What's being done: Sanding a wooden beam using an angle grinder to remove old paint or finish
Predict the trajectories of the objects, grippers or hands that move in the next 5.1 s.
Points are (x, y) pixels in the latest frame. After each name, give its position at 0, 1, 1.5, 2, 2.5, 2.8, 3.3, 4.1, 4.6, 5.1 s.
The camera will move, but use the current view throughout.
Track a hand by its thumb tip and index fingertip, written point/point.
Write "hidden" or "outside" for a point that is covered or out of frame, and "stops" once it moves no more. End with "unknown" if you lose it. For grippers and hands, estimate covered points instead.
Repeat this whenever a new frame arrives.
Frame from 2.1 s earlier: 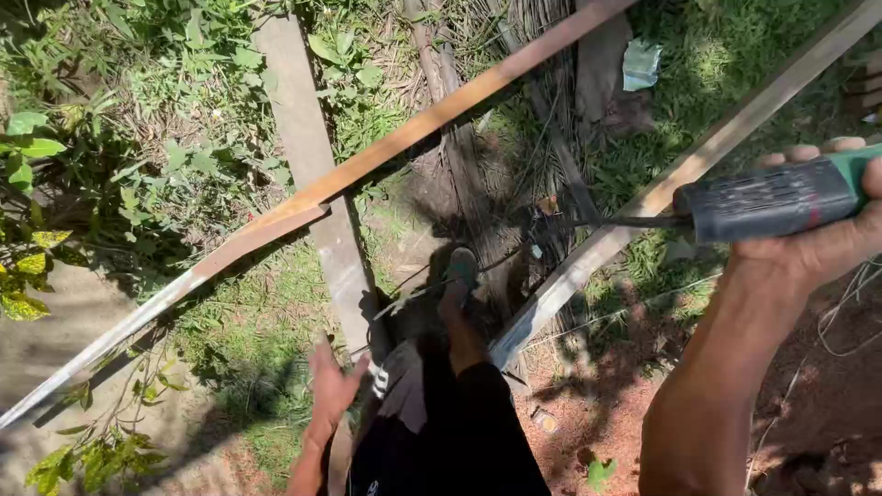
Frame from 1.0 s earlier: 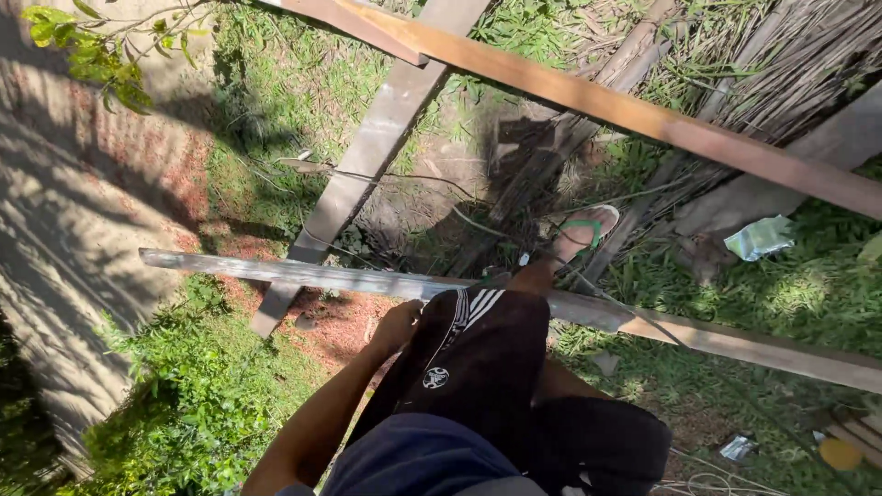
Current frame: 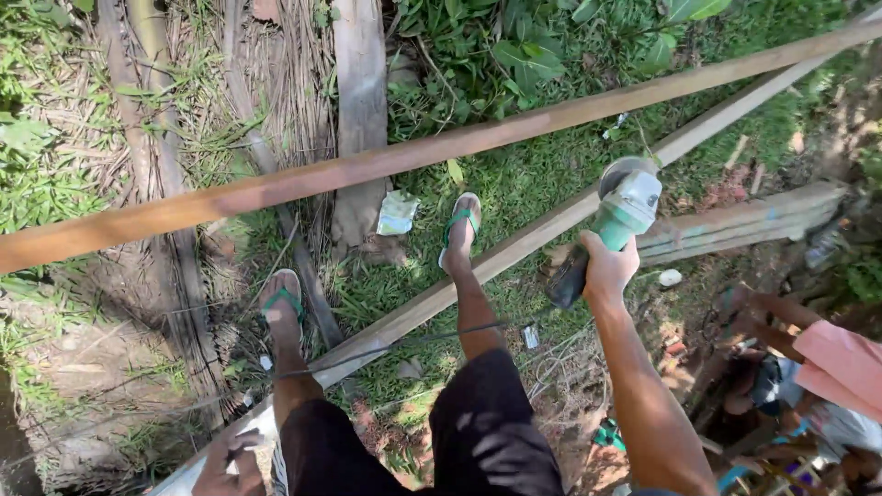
green and silver corded angle grinder: (616, 223) (565, 153) (564, 146) (559, 149) (548, 151) (541, 153) (525, 158) (494, 162) (460, 176) (411, 192)
left hand: (254, 442)/(257, 423) (553, 205)/(540, 194) (554, 200)/(541, 189) (549, 203)/(536, 192) (544, 205)/(528, 194) (537, 207)/(522, 197) (524, 214)/(507, 204) (498, 214)/(479, 203) (469, 229)/(450, 221) (433, 244)/(410, 237)
right hand: (584, 231)/(602, 231) (543, 166)/(558, 163) (544, 158)/(559, 157) (538, 162)/(554, 159) (530, 165)/(544, 160) (524, 168)/(537, 162) (508, 174)/(522, 167) (475, 185)/(490, 176) (442, 199)/(455, 188) (396, 214)/(413, 199)

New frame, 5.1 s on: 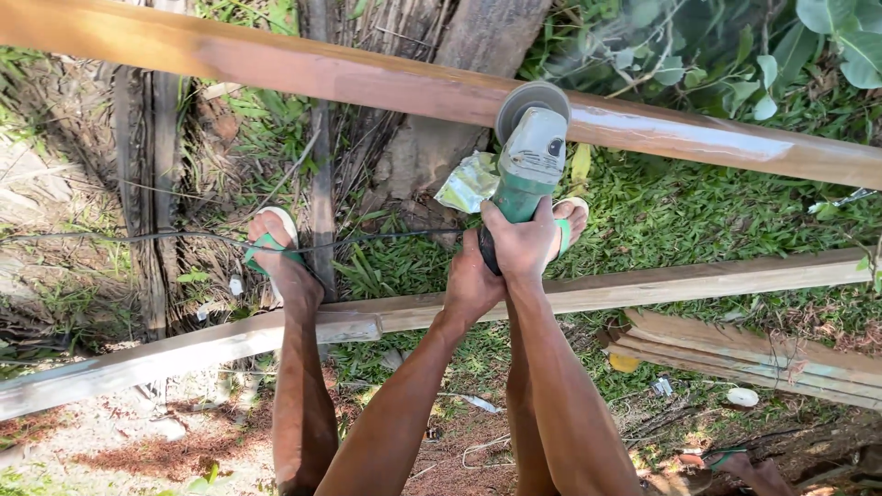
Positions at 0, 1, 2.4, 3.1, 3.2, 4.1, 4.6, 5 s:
green and silver corded angle grinder: (525, 179) (641, 207) (740, 217) (788, 214) (797, 221) (754, 211) (718, 210) (690, 205)
left hand: (517, 270)/(487, 241) (612, 282)/(590, 251) (686, 286)/(663, 258) (723, 288)/(706, 257) (728, 288)/(713, 257) (709, 287)/(686, 257) (675, 289)/(652, 258) (647, 285)/(626, 258)
right hand: (489, 206)/(525, 193) (600, 224)/(626, 223) (705, 224)/(728, 228) (747, 223)/(772, 227) (755, 221)/(779, 225) (718, 228)/(749, 224) (682, 228)/(711, 222) (656, 223)/(684, 219)

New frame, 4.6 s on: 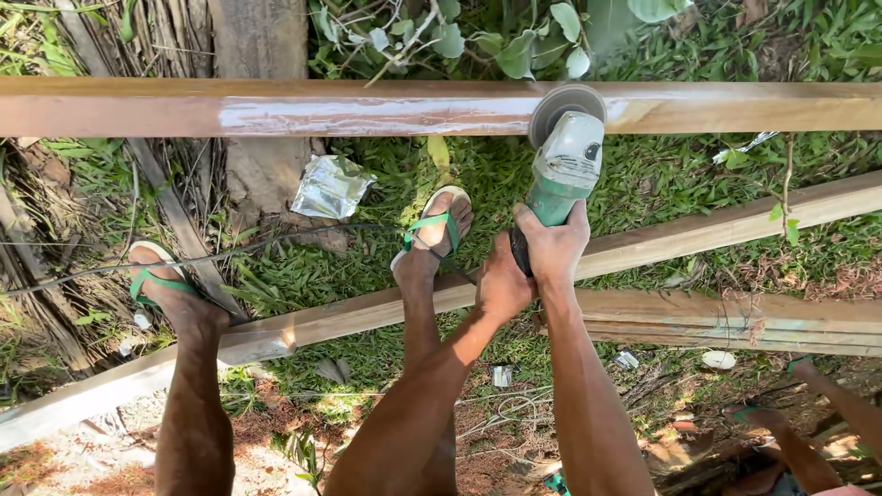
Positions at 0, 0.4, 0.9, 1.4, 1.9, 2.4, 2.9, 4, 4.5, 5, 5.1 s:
green and silver corded angle grinder: (560, 182) (522, 183) (461, 188) (413, 182) (458, 183) (502, 179) (421, 180) (256, 188) (346, 195) (458, 194) (478, 201)
left hand: (535, 273)/(512, 242) (500, 274)/(481, 246) (449, 270)/(423, 231) (425, 279)/(398, 247) (429, 249)/(420, 246) (472, 272)/(453, 236) (416, 276)/(395, 243) (295, 283)/(268, 254) (357, 288)/(333, 253) (433, 287)/(417, 247) (447, 289)/(435, 250)
right hand: (515, 208)/(548, 198) (479, 209)/(510, 200) (423, 213)/(453, 202) (369, 218)/(401, 206) (414, 216)/(449, 201) (459, 200)/(496, 192) (380, 212)/(417, 195) (218, 227)/(265, 211) (302, 231)/(348, 220) (405, 217)/(440, 215) (423, 217)/(457, 216)

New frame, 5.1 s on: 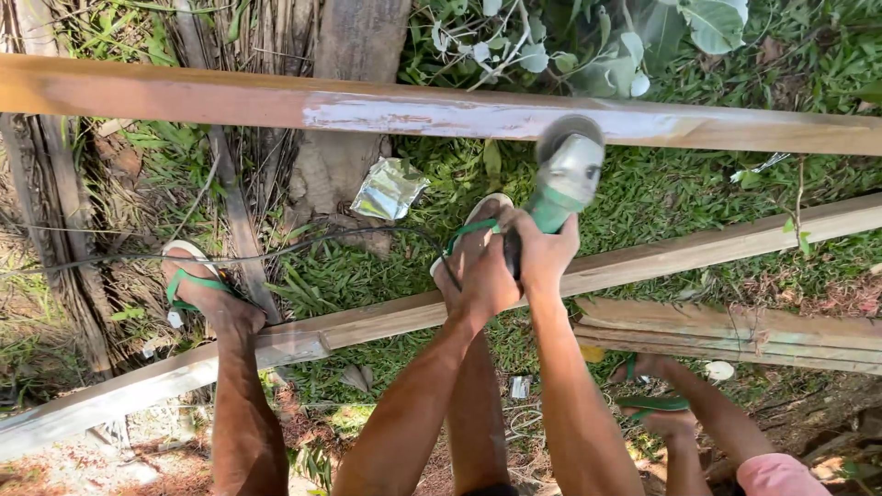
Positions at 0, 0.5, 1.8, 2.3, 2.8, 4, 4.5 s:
green and silver corded angle grinder: (555, 196) (520, 177) (433, 166) (324, 161) (231, 160) (290, 179) (387, 179)
left hand: (520, 279)/(503, 243) (498, 268)/(476, 233) (421, 267)/(404, 235) (330, 262)/(303, 222) (238, 266)/(223, 234) (303, 278)/(283, 242) (390, 275)/(369, 237)
right hand: (507, 209)/(538, 209) (479, 205)/(509, 202) (387, 199)/(446, 182) (297, 198)/(334, 175) (215, 200)/(256, 166) (247, 214)/(292, 194) (336, 212)/(389, 199)

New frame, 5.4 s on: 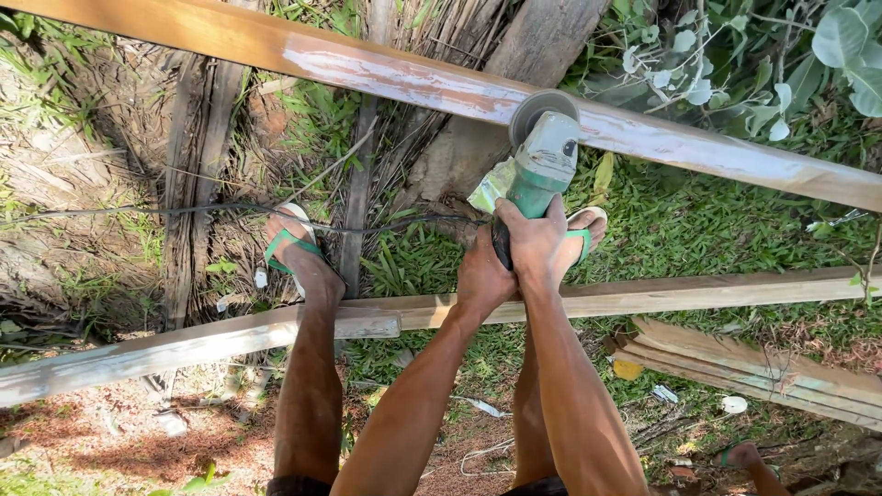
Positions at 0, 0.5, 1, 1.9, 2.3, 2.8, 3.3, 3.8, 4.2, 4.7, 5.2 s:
green and silver corded angle grinder: (539, 176) (546, 179) (557, 180) (499, 165) (483, 163) (466, 155) (473, 153) (499, 162) (430, 139) (333, 117) (351, 142)
left hand: (521, 265)/(495, 234) (526, 270)/(502, 242) (533, 269)/(509, 239) (501, 256)/(473, 225) (485, 252)/(458, 226) (460, 248)/(435, 216) (448, 243)/(428, 210) (459, 244)/(446, 210) (411, 238)/(394, 203) (328, 218)/(304, 177) (356, 231)/(331, 191)
right hand: (498, 203)/(527, 198) (497, 200)/(530, 199) (505, 204)/(546, 202) (462, 197)/(495, 190) (446, 192)/(479, 182) (425, 187)/(461, 174) (418, 174)/(455, 168) (446, 174)/(477, 174) (391, 167)/(429, 153) (295, 151)/(350, 132) (319, 171)/(360, 150)

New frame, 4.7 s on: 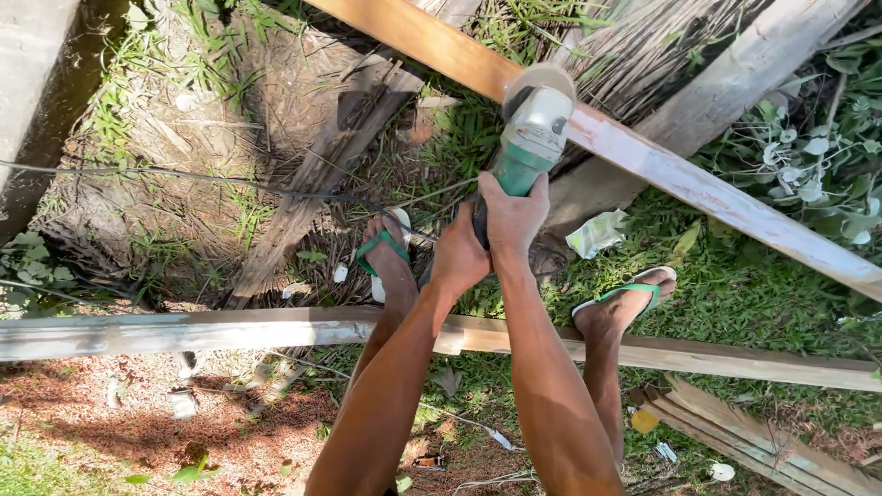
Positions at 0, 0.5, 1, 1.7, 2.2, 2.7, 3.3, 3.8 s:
green and silver corded angle grinder: (525, 154) (530, 178) (639, 228) (541, 194) (666, 257) (799, 313) (835, 305) (778, 275)
left hand: (497, 242)/(476, 200) (516, 257)/(492, 216) (577, 292)/(573, 252) (528, 260)/(504, 230) (637, 317)/(611, 285) (733, 355)/(721, 318) (783, 360)/(759, 333) (733, 342)/(710, 306)
right hand: (479, 176)/(527, 169) (494, 197)/(531, 186) (593, 230)/(621, 234) (512, 215)/(554, 201) (640, 267)/(666, 266) (781, 308)/(796, 317) (816, 309)/(828, 315) (752, 280)/(769, 286)

